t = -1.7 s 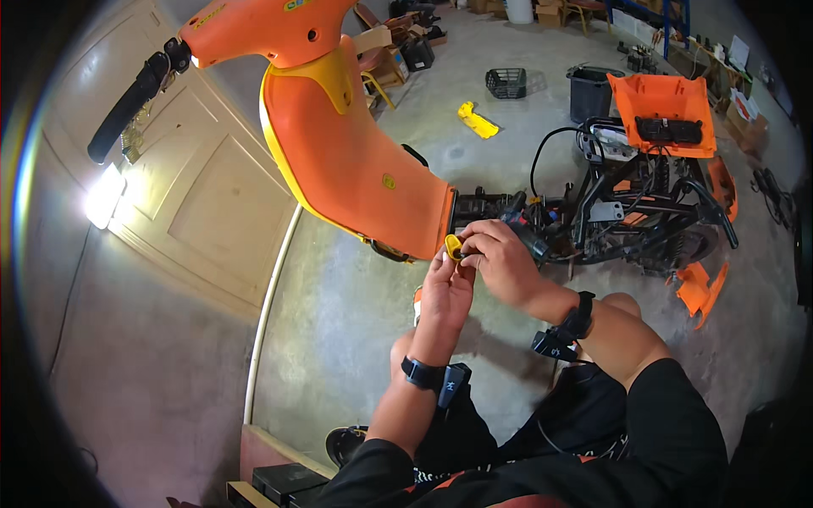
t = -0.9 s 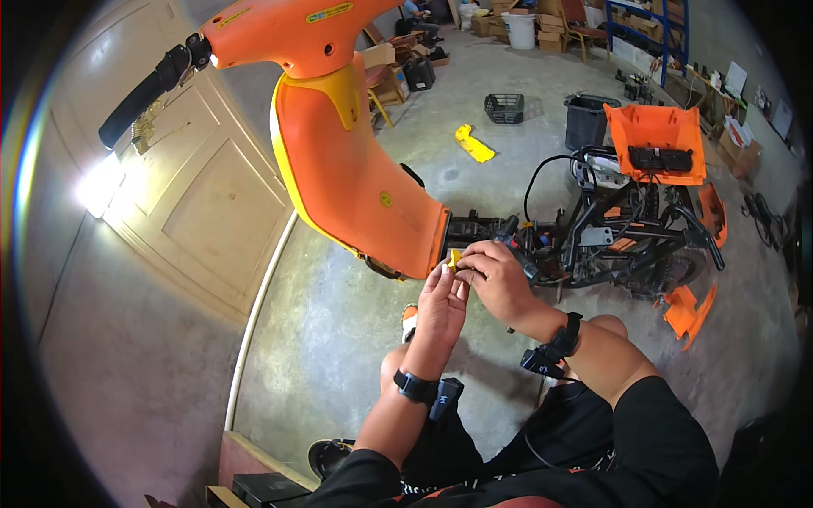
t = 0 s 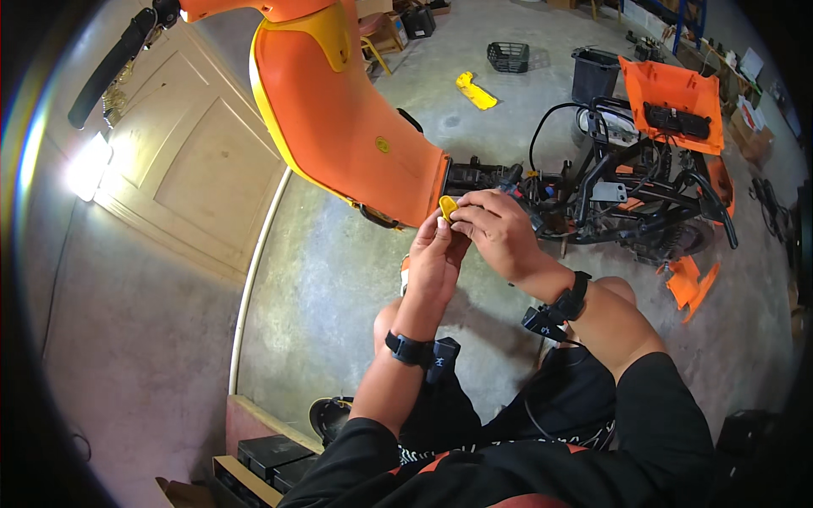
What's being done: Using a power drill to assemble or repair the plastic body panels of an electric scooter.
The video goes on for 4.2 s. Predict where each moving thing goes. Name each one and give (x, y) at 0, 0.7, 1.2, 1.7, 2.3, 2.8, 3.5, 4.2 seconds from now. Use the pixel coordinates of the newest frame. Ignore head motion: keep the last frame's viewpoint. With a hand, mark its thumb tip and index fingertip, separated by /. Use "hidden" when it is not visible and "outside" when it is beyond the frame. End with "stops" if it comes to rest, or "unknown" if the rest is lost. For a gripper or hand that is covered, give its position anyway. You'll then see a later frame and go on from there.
small yellow plastic hook: (448, 207) (453, 209) (454, 210) (448, 217) (439, 222) (442, 219) (429, 221) (422, 235)
left hand: (441, 222)/(447, 205) (445, 224)/(452, 210) (446, 224)/(456, 207) (426, 215)/(451, 208) (421, 217)/(446, 217) (436, 228)/(445, 215) (430, 228)/(433, 217) (420, 241)/(434, 238)
right hand: (463, 226)/(461, 214) (467, 223)/(464, 213) (459, 220)/(462, 202) (476, 200)/(458, 207) (456, 225)/(453, 224) (458, 208)/(456, 225) (485, 181)/(486, 212) (441, 215)/(447, 215)

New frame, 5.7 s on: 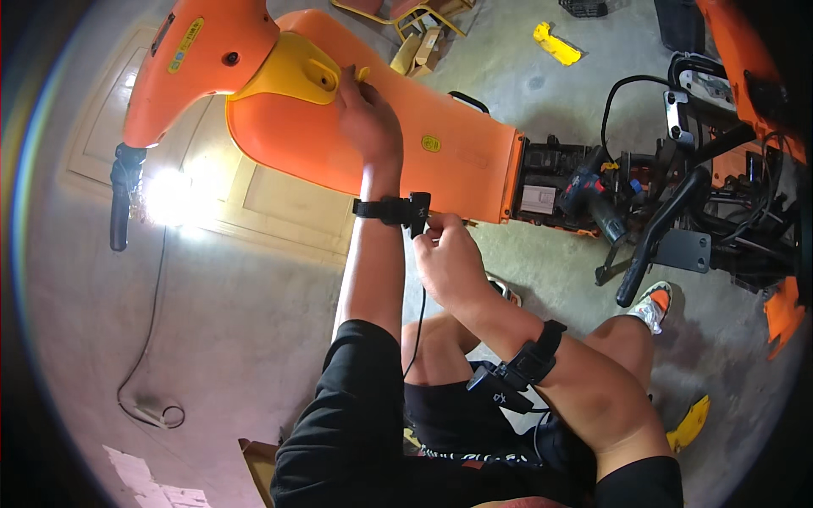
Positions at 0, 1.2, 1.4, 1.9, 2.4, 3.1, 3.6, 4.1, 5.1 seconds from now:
small yellow plastic hook: (362, 75) (334, 76) (334, 76) (326, 75) (328, 76) (323, 76) (329, 71) (332, 70) (338, 62)
black and blue cordless drill: (589, 193) (589, 193) (589, 193) (589, 193) (589, 193) (589, 193) (589, 193) (589, 193) (578, 149)
left hand: (362, 84)/(355, 67) (343, 79)/(334, 88) (343, 80)/(335, 90) (338, 80)/(330, 92) (337, 84)/(351, 82) (333, 82)/(347, 76) (327, 84)/(335, 71) (329, 83)/(342, 73) (340, 72)/(345, 66)
right hand: (423, 235)/(432, 229) (440, 234)/(451, 225) (441, 234)/(451, 225) (443, 231)/(452, 223) (440, 238)/(448, 229) (431, 238)/(437, 230) (428, 237)/(434, 237) (460, 212)/(463, 210) (588, 217)/(598, 159)

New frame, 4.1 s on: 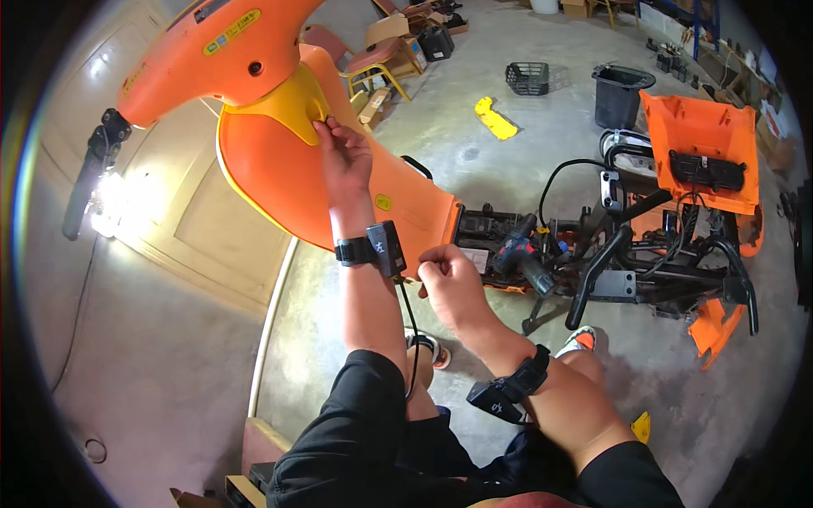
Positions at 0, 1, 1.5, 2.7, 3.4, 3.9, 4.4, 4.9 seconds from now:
small yellow plastic hook: (319, 113) (331, 105) (337, 101) (320, 112) (314, 112) stops
black and blue cordless drill: (522, 254) (509, 218) (503, 201) (412, 148) (412, 143) (414, 130) stops
left hand: (313, 125)/(327, 119) (330, 117)/(334, 112) (334, 123)/(343, 117) (311, 125)/(326, 112) stops
right hand: (422, 264)/(422, 263) (516, 275)/(527, 225) (498, 207)/(505, 188) (403, 178)/(390, 165) (393, 171)/(384, 156) (398, 163)/(395, 167) (393, 165)/(387, 165) (392, 172)/(390, 176)

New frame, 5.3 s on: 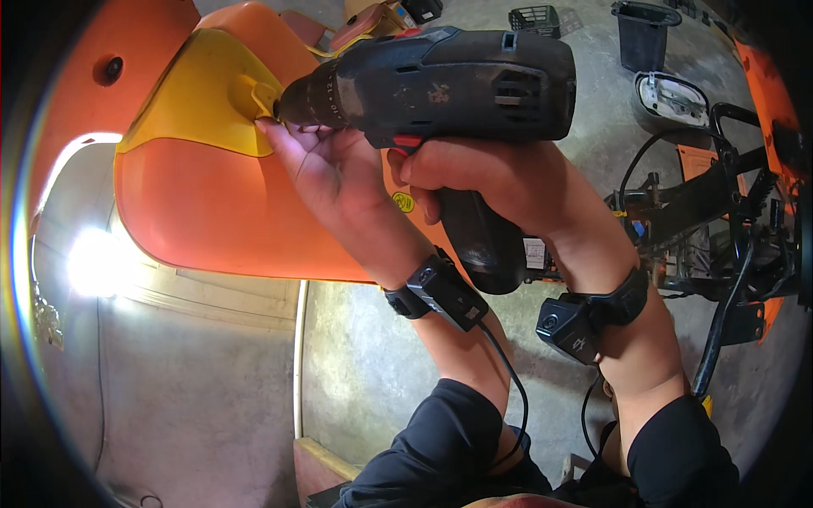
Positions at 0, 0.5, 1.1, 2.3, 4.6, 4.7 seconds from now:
small yellow plastic hook: (262, 100) (263, 101) (261, 100) (271, 113) (287, 103) (288, 103)
black and blue cordless drill: (442, 97) (440, 97) (438, 94) (412, 112) (554, 308) (552, 307)
left hand: (262, 126)/(301, 88) (261, 129)/(299, 86) (280, 121)/(300, 92) (279, 153)/(303, 143) (283, 111)/(302, 88) (282, 111)/(301, 87)
right hand: (418, 172)/(404, 167) (414, 172)/(394, 164) (414, 175)/(392, 162) (400, 176)/(367, 129) (529, 321)/(547, 273) (529, 319)/(546, 273)

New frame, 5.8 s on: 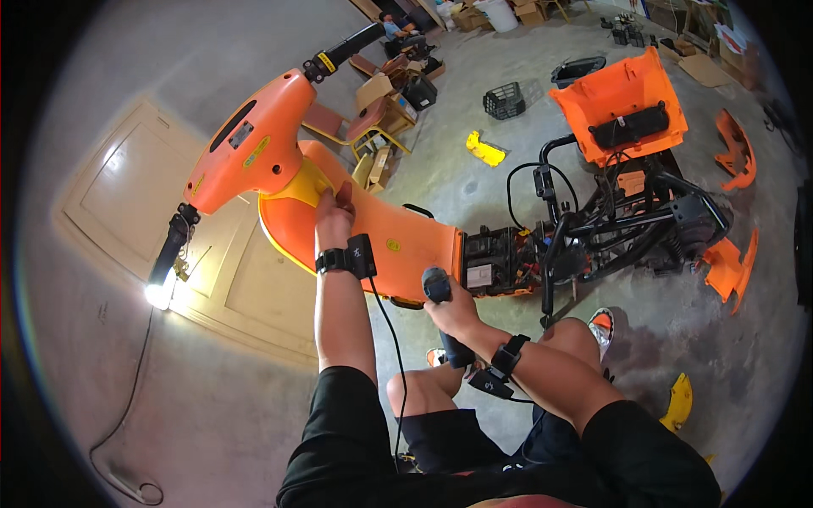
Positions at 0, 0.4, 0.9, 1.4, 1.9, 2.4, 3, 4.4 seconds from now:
left hand: (328, 192)/(332, 189) (322, 188)/(335, 182) (325, 186)/(332, 191) (322, 184)/(335, 180) (324, 186)/(332, 192) (325, 184)/(330, 195) (327, 184)/(331, 192) (396, 265)/(400, 256)

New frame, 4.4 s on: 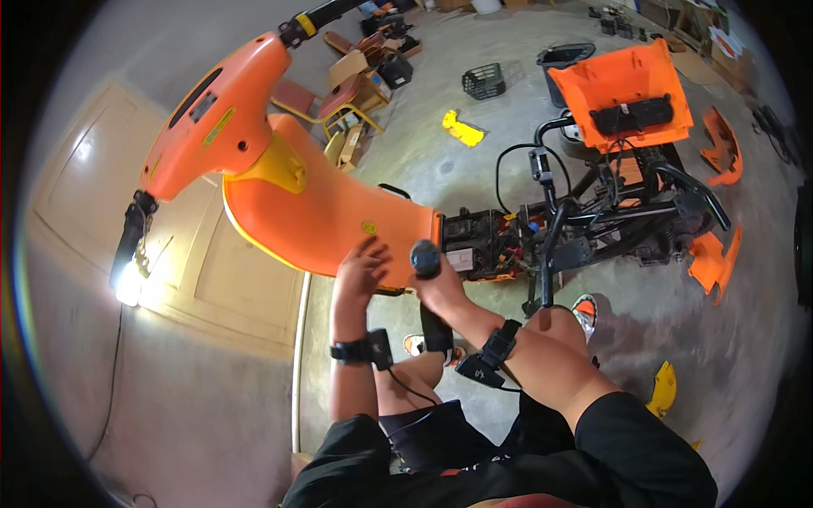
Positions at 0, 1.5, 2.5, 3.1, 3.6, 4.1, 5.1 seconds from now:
small yellow plastic hook: (295, 173) (311, 167) (314, 163) (286, 182) (286, 182) (286, 182) hidden
black and blue cordless drill: (427, 267) (489, 307) (512, 312) (490, 307) (473, 301) (473, 298) (447, 272)
left hand: (374, 251)/(378, 241) (513, 317)/(510, 324) (532, 328)/(533, 338) (504, 319)/(510, 321) (503, 299)/(509, 302) (498, 301)/(504, 302) (465, 293)/(454, 282)
right hand: (412, 276)/(425, 262) (325, 175)/(321, 157) (312, 152)/(324, 152) (285, 254)/(272, 247) (261, 490)/(273, 471) (271, 503)/(280, 468) (402, 222)/(414, 199)

